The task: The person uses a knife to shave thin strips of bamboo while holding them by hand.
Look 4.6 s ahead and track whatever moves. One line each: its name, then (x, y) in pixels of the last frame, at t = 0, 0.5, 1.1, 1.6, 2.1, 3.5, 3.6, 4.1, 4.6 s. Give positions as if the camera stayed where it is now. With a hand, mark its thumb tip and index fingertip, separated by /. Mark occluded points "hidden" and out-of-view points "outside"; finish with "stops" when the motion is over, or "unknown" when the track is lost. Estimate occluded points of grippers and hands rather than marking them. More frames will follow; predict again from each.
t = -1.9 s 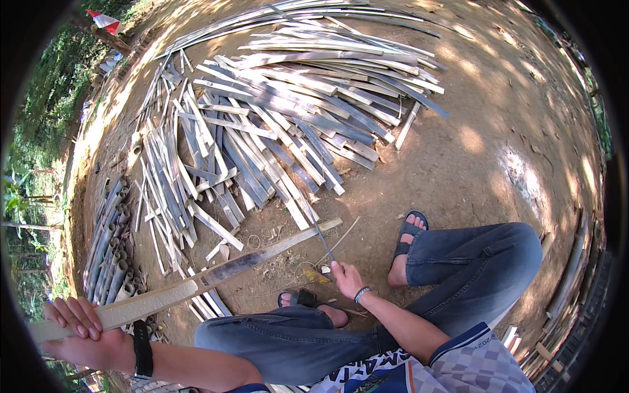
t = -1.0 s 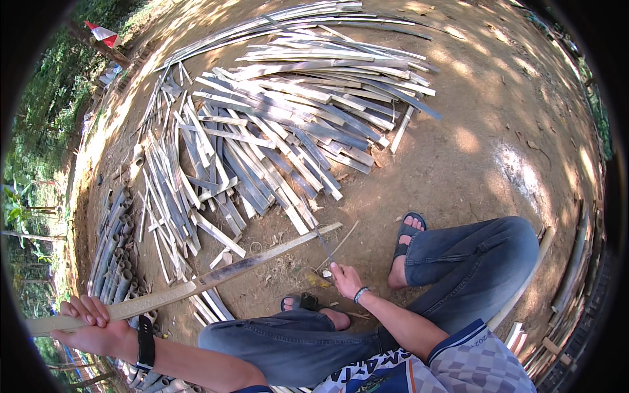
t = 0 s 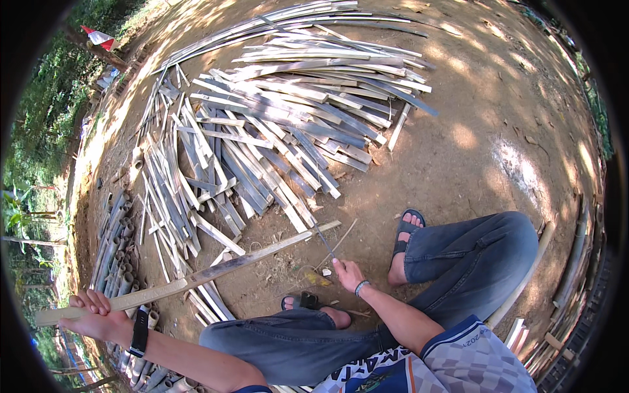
long knife with wooden handle: (325, 243) (341, 238) (312, 251) (315, 246) (315, 246) (297, 252) (297, 252) (286, 258) (272, 267)
left hand: (62, 322)/(79, 303) (63, 326)/(81, 307) (63, 326)/(81, 307) (63, 328)/(79, 310) (64, 330)/(81, 313) stops
right hand: (334, 259)/(340, 271) (345, 256)/(348, 272) (321, 266)/(326, 279) (324, 261)/(330, 273) (321, 263)/(327, 275) (311, 272)/(316, 278) (308, 274)/(313, 280) (302, 281)/(310, 286) (296, 286)/(303, 288)

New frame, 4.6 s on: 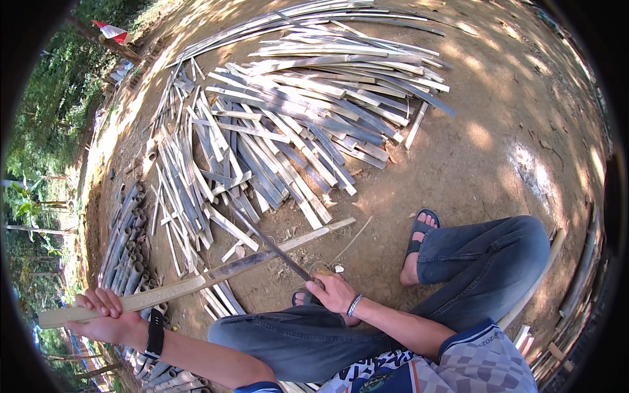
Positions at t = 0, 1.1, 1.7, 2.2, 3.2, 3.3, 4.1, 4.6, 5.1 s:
bamboo strip with dark patch: (213, 277) (215, 277) (216, 276) (222, 278) (226, 283) (224, 282) (224, 280) (217, 277) (226, 280)
long knife with wooden handle: (287, 260) (294, 260) (314, 248) (295, 267) (336, 246) (334, 244) (324, 252) (322, 244) (341, 236)
left hand: (68, 321)/(87, 304) (67, 320)/(87, 304) (65, 322)/(86, 305) (62, 329)/(85, 316) (56, 341)/(82, 328) (58, 340)/(81, 326) (58, 334)/(82, 322) (61, 329)/(82, 310) (56, 338)/(81, 327)
right hand: (310, 281)/(317, 283) (315, 279)/(322, 283) (327, 271)/(330, 278) (315, 291)/(318, 297) (339, 269)/(345, 278) (342, 265)/(346, 280) (336, 272)/(338, 284) (335, 263)/(339, 274) (349, 252)/(352, 269)

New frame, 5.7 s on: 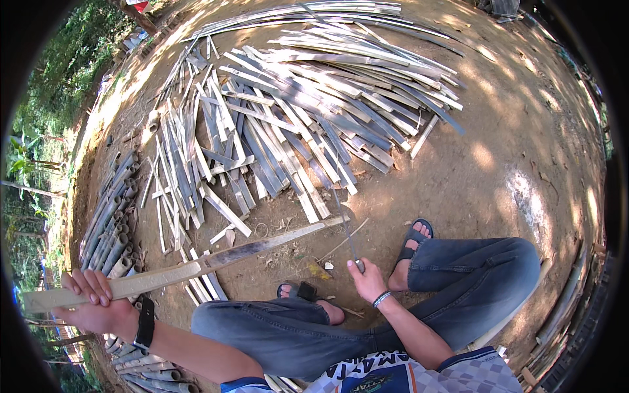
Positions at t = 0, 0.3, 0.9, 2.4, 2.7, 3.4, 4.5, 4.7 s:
bamboo strip with dark patch: (209, 263) (203, 260) (203, 259) (214, 265) (221, 272) (224, 279) (217, 257) (215, 256)
long knife with wooden handle: (350, 241) (318, 245) (321, 239) (324, 244) (332, 240) (319, 249) (330, 243) (343, 234)
left hand: (51, 301)/(76, 290) (61, 288)/(83, 275) (59, 286)/(81, 272) (61, 325)/(84, 310) (59, 346)/(87, 333) (66, 351)/(101, 364) (46, 313)/(70, 291) (46, 299)/(72, 285)
right hand: (348, 265)/(357, 270) (325, 269)/(333, 274) (335, 259)/(341, 271) (332, 259)/(333, 275) (340, 255)/(340, 274) (342, 274)/(346, 292) (336, 258)/(335, 277) (342, 252)/(340, 272)

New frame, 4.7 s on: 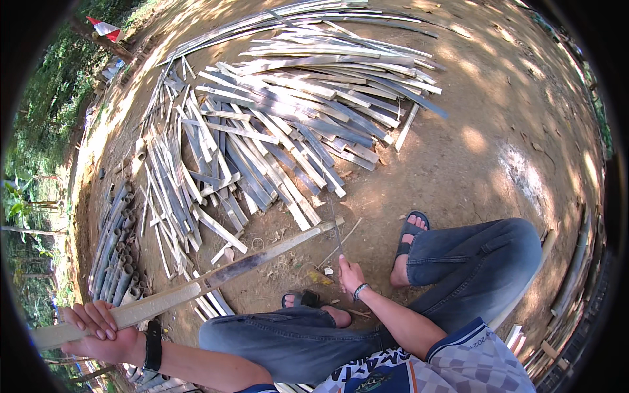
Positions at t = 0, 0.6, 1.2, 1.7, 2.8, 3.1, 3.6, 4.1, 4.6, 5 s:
bamboo strip with dark patch: (208, 282) (203, 279) (200, 280) (199, 281) (202, 278) (204, 276) (206, 276) (210, 277) (165, 365) (253, 348)
long knife with wooden handle: (338, 238) (322, 241) (318, 243) (307, 245) (320, 241) (320, 241) (309, 244) (302, 243) (282, 210) (247, 254)
left hand: (61, 341)/(82, 326) (65, 323)/(83, 301) (68, 325)/(85, 302) (68, 325)/(86, 302) (66, 322)/(83, 301) (64, 332)/(85, 316) (63, 331)/(85, 319) (69, 340)/(90, 324) outside outside
right hand: (339, 256)/(340, 276) (329, 261)/(336, 271) (324, 260)/(330, 273) (319, 265)/(328, 276) (330, 260)/(337, 271) (328, 259)/(332, 274) (323, 259)/(329, 274) (316, 264)/(324, 278) (297, 270)/(308, 272) (271, 282)/(282, 283)

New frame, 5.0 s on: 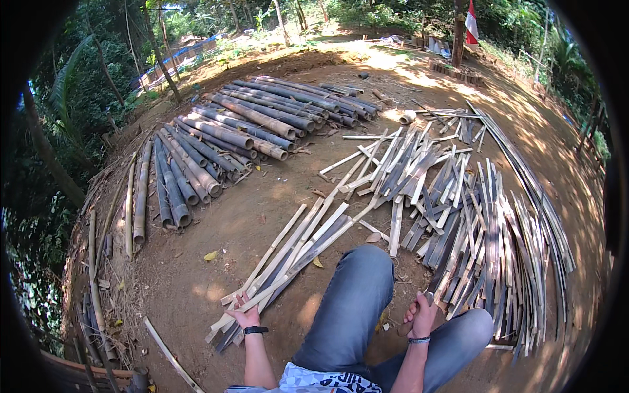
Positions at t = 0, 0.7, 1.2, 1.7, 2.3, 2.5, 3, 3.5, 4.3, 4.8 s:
bamboo strip with dark patch: (293, 270) (305, 243) hidden hidden hidden hidden hidden hidden hidden hidden
long knife with wooden handle: (439, 270) (509, 286) (504, 283) (539, 261) (547, 294) (544, 305) (530, 336) (528, 325) (532, 328) (523, 295)
pale bamboo strip: hidden hidden hidden hidden hidden hidden hidden (487, 277) (529, 242) (400, 194)
left hand: (221, 310)/(232, 303) (253, 268)/(265, 271) (439, 216)/(435, 216) (406, 298)/(402, 290) (408, 293)/(404, 288) (409, 293)/(405, 288) (448, 302)/(446, 297) (481, 317)/(489, 312) (531, 252)/(541, 235) (329, 54)/(366, 53)
right hand: (420, 292)/(418, 300) (478, 316)/(483, 321) (510, 307)/(516, 306) (520, 282)/(519, 284) (542, 300)/(537, 299) (546, 307)/(543, 304) (526, 350)/(526, 343) (520, 349)/(519, 338) (521, 336)/(523, 332) (509, 307)/(510, 304)

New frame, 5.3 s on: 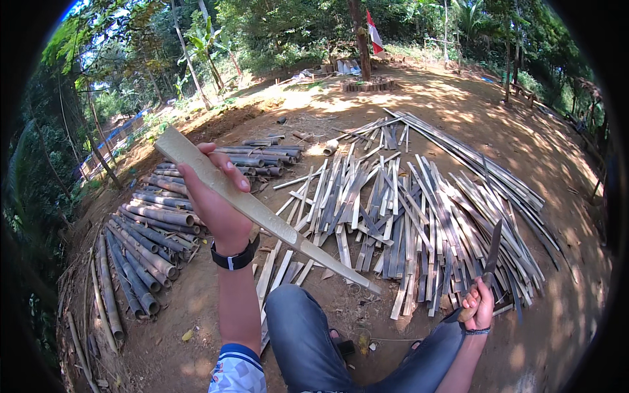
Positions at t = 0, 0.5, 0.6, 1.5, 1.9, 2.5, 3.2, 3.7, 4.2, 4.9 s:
long knife with wooden handle: (488, 267) (473, 255) (455, 257) (331, 284) (347, 287) (323, 292) (345, 291) (338, 290) (343, 289) (360, 293)
pale bamboo strip: (297, 241) (295, 246) (294, 246) (277, 257) (277, 254) (267, 254) (260, 251) (251, 247) stops
left hand: (177, 166)/(209, 146) (201, 188)/(225, 170) (199, 185)/(224, 168) (154, 179)/(192, 180) (152, 173)/(191, 176) (151, 172)/(188, 175) (150, 169)/(186, 171) stops
right hand: (482, 280)/(479, 280) (451, 297)/(455, 293) (440, 299)/(444, 299) (336, 309)/(336, 319) (347, 309)/(343, 321) (335, 313)/(334, 323) (345, 310)/(342, 322) (344, 308)/(339, 320) (348, 308)/(345, 319) (357, 309)/(353, 322)

